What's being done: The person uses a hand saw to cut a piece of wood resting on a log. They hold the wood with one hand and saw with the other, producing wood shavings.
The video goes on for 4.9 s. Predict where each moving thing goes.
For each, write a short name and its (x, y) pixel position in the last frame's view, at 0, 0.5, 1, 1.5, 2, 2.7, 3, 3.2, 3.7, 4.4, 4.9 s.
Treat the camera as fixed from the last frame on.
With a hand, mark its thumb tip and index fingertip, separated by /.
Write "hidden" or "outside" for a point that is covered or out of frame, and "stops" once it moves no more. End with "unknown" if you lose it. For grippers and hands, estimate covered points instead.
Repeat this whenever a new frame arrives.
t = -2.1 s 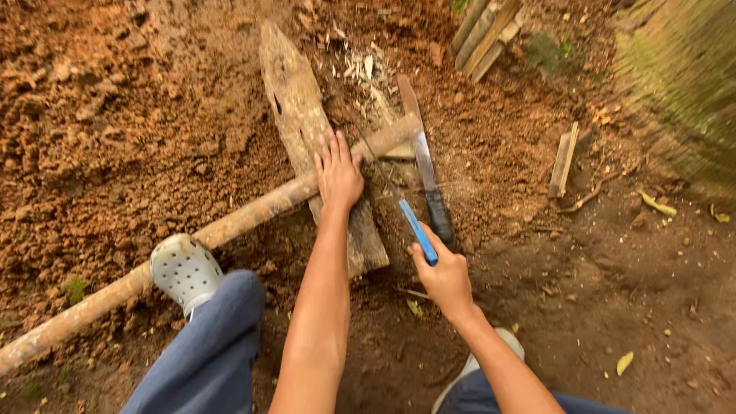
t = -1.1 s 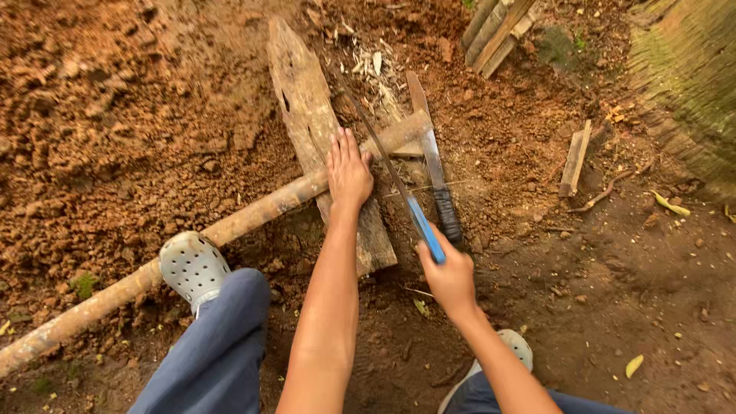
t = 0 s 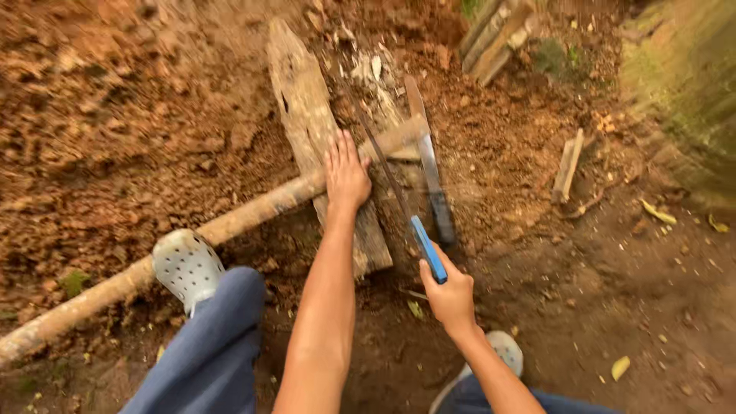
hand saw with blue handle: (403, 201) (390, 172) (383, 132) (412, 199) (375, 145) (398, 174) (367, 107) (372, 124) (395, 190) (397, 169) (371, 158)
long bamboo strip: (228, 224) (239, 241) (234, 215) (237, 222) (238, 242) (236, 230) (238, 208) (238, 209) (234, 218) (232, 215) (232, 231)
left hand: (368, 159)/(347, 135) (368, 163)/(352, 132) (368, 160)/(353, 129) (363, 166)/(353, 134) (362, 175)/(348, 142) (360, 162)/(346, 127) (357, 158)/(344, 127) (361, 156)/(345, 126) (361, 157)/(347, 128) (361, 159)/(345, 127) (352, 165)/(338, 132)
right hand: (423, 256)/(430, 234) (415, 226)/(420, 204) (405, 199)/(410, 180) (429, 252)/(438, 231) (388, 184)/(394, 162) (418, 229)/(420, 209) (388, 171)/(395, 154) (397, 197)/(401, 180) (416, 252)/(426, 228) (426, 237)/(431, 213) (387, 206)/(393, 182)

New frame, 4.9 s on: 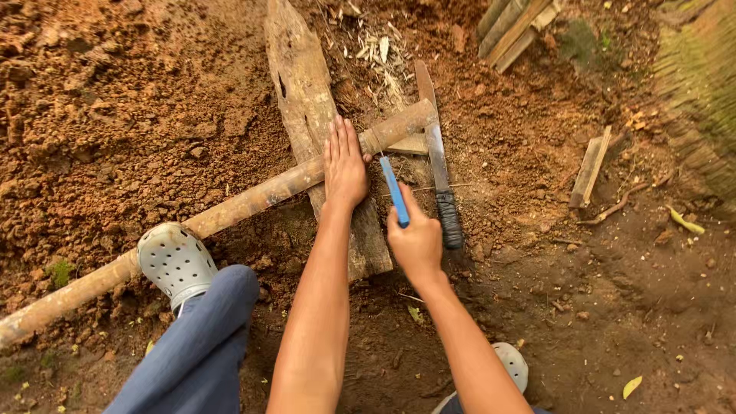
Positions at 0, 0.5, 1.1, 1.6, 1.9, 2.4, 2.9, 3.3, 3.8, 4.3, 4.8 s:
hand saw with blue handle: (377, 143) (409, 186) (379, 131) (385, 114) (395, 151) (392, 138) (412, 189) (375, 109) (409, 185) (402, 161) (375, 101)
left hand: (357, 148)/(343, 111) (369, 143)/(344, 113) (366, 151)/(344, 116) (354, 168)/(354, 117) (356, 173)/(358, 127) (369, 157)/(363, 125) (368, 151)/(358, 117) (365, 151)/(349, 116) (364, 147)/(344, 113) (363, 150)/(340, 119) (364, 152)/(342, 121)
right hand: (392, 196)/(400, 169) (432, 245)/(438, 218) (402, 205)/(410, 173) (402, 194)/(411, 166) (412, 226)/(420, 195) (410, 204)/(419, 178) (434, 264)/(443, 236) (394, 171)/(400, 138) (433, 243)/(437, 212) (430, 232)/(434, 204) (395, 177)/(398, 163)

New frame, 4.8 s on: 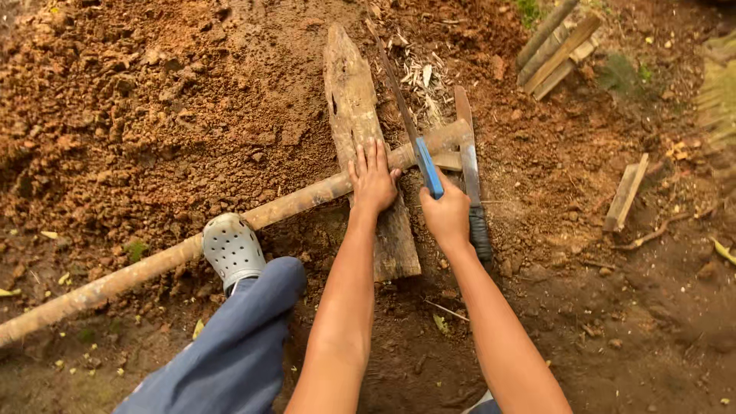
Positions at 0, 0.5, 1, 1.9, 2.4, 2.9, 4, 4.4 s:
hand saw with blue handle: (411, 125) (409, 121) (433, 190) (404, 117) (432, 178) (427, 170) (419, 135) (438, 201)
right hand: (425, 195)/(429, 183) (426, 189)/(435, 166) (447, 261)/(458, 236) (422, 175)/(428, 162) (443, 234)/(452, 207) (441, 237)/(451, 215) (434, 204)/(445, 180) (446, 261)/(458, 238)

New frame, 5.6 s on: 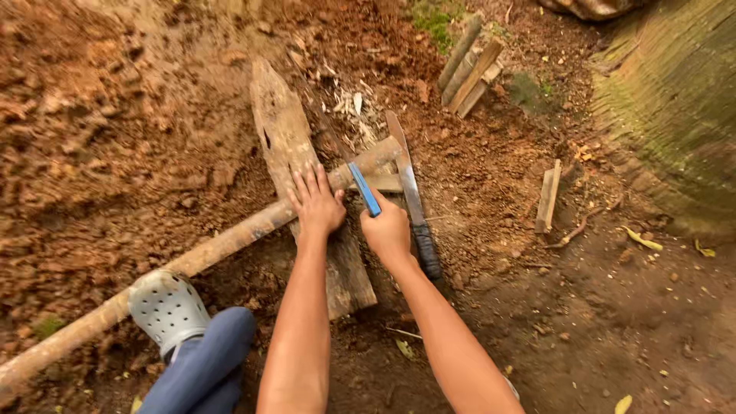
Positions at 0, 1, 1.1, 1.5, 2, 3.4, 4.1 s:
hand saw with blue handle: (343, 151) (360, 181) (367, 202) (360, 170) (378, 214) (449, 188) (376, 198)
long bamboo strip: (209, 253) (205, 248) (204, 247) (205, 245) (208, 242) (225, 259) (220, 263)
left hand: (338, 190)/(317, 165) (336, 181)/(313, 155) (336, 181)/(314, 155) (337, 180)/(315, 155) (336, 181)/(315, 155) (356, 193)/(349, 190) (350, 193)/(343, 194)
right hand: (368, 213)/(374, 187) (377, 239)/(382, 223) (387, 257)/(394, 230) (389, 234)/(388, 220) (400, 274)/(410, 246) (447, 250)/(461, 232) (408, 256)/(413, 235)

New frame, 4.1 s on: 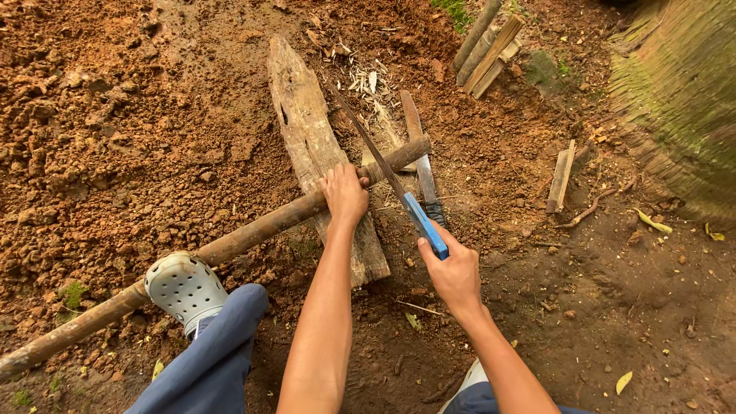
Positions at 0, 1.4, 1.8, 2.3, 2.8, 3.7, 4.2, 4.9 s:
hand saw with blue handle: (394, 183) (391, 185) (397, 176) (388, 182) (385, 169) (397, 195) (409, 226) (388, 168)
right hand: (425, 244)/(431, 223) (411, 241)/(417, 215) (422, 240)/(429, 219) (408, 230)/(413, 205) (405, 224)/(410, 202) (421, 258)/(426, 234) (427, 276)/(435, 251) (407, 225)/(413, 201)

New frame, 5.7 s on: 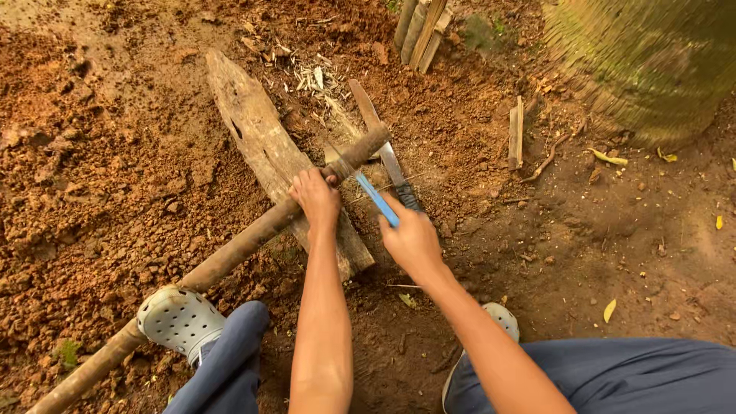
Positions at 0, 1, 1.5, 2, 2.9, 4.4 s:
hand saw with blue handle: (347, 164) (454, 187) (429, 190) stops
long bamboo strip: (219, 263) (232, 278) (225, 279) (220, 281) (210, 271) (210, 272)
machete with black handle: (390, 161) (390, 161) (396, 160) (398, 187) (339, 149) (362, 181)
left hand: (330, 180)/(324, 175) (346, 189)/(340, 181) (328, 198)/(318, 190) (331, 195)/(319, 190) (299, 192)/(267, 180) (297, 197)/(265, 185)
right hand: (383, 221)/(385, 197) (455, 234)/(470, 216) (412, 224)/(428, 202) (413, 239)/(410, 232) (376, 219)/(389, 225) (372, 203)/(389, 194)

